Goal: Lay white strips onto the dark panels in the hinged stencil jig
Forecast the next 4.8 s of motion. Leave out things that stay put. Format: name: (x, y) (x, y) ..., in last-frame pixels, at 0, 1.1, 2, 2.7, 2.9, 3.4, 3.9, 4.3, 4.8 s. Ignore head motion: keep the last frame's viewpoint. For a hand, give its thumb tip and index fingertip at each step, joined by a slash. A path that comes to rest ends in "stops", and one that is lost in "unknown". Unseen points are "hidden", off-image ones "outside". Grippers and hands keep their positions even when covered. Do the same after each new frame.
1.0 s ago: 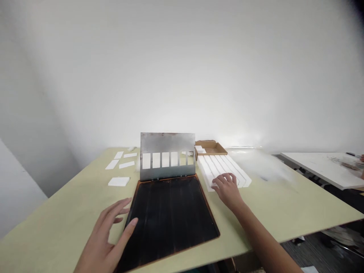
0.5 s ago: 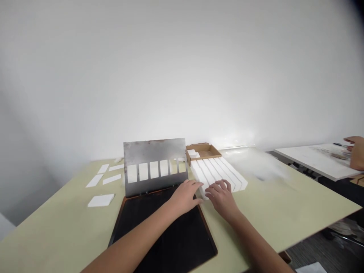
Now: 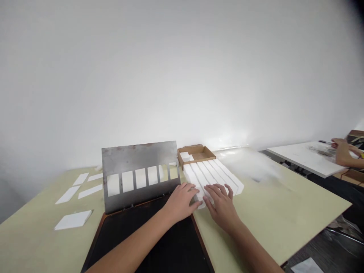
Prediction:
right hand: (208, 196)/(203, 190) (209, 194)/(207, 186) (215, 189)/(215, 181) (221, 185)/(224, 178) (226, 182)/(229, 176) (224, 185)/(229, 178) (223, 186)/(228, 180) (236, 183)/(240, 177) (236, 184)/(240, 180)

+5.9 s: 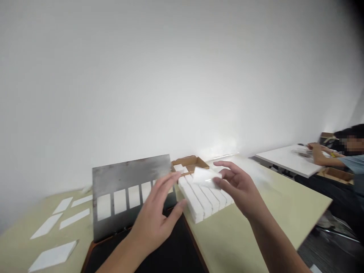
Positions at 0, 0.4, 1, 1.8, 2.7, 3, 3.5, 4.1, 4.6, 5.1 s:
small white strip on clear backing: (206, 177) (138, 214) (129, 239) (130, 236) (132, 243) (131, 242) (130, 243) (128, 241) (130, 238) (128, 236)
left hand: (179, 199)/(179, 176) (132, 232)/(141, 192) (113, 262)/(125, 214) (120, 258)/(129, 220) (113, 237)/(126, 238) (101, 237)/(115, 252) (105, 238)/(113, 255) (83, 245)/outside (111, 233)/(119, 243) (118, 229)/(127, 232)
right hand: (216, 178)/(215, 165) (159, 201)/(155, 177) (153, 216)/(149, 195) (151, 214)/(150, 193) (150, 215)/(147, 195) (150, 216)/(147, 195) (151, 212)/(147, 197) (149, 210)/(143, 197) (150, 213)/(144, 199) (149, 214)/(142, 201)

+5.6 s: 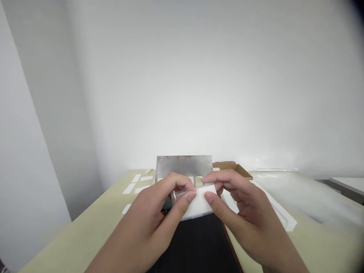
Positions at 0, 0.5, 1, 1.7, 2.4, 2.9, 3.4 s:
small white strip on clear backing: (196, 202) (195, 201) (193, 201) (193, 200) (195, 189) (196, 185) (193, 192)
left hand: (189, 196)/(192, 198) (189, 195)/(192, 196) (191, 195)/(193, 198) (190, 194)/(193, 196) (185, 188)/(177, 169) (188, 186)/(178, 165) (179, 178)/(173, 165)
right hand: (211, 193)/(203, 182) (209, 193)/(202, 183) (208, 194)/(201, 183) (208, 195)/(201, 183) (206, 191)/(206, 172) (205, 182)/(204, 192) (199, 191)/(200, 203)

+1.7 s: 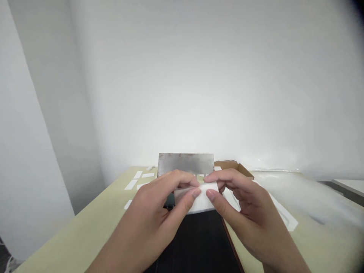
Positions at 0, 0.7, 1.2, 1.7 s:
small white strip on clear backing: (197, 198) (199, 187) (200, 183) (197, 189)
left hand: (195, 192)/(197, 193) (190, 185)/(181, 166) (193, 184)/(183, 162) (184, 175)/(178, 162)
right hand: (213, 193)/(206, 181) (211, 189)/(211, 170) (209, 179)/(208, 190) (204, 189)/(204, 200)

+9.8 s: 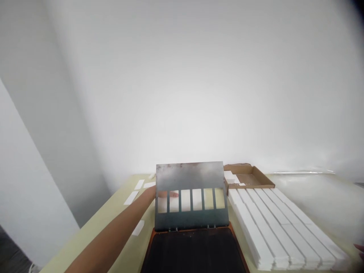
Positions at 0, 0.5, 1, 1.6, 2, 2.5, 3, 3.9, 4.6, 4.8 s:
translucent plastic film sheet: hidden hidden (136, 161) (156, 255) (158, 271) outside outside outside hidden hidden

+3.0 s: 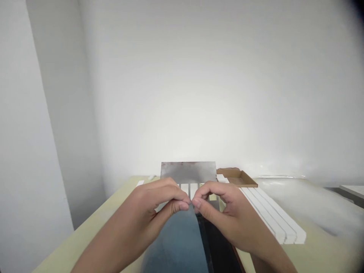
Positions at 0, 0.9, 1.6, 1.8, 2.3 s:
translucent plastic film sheet: (168, 244) (173, 237) (180, 236) (182, 238) (190, 241)
left hand: (184, 201)/(188, 211) (185, 201)/(197, 206) (181, 208)/(203, 217) (182, 209)/(203, 213) (179, 212)/(198, 219)
right hand: (195, 202)/(195, 213) (195, 205)/(199, 212) (202, 212)/(202, 217) (203, 208)/(201, 215) (205, 200)/(204, 212)

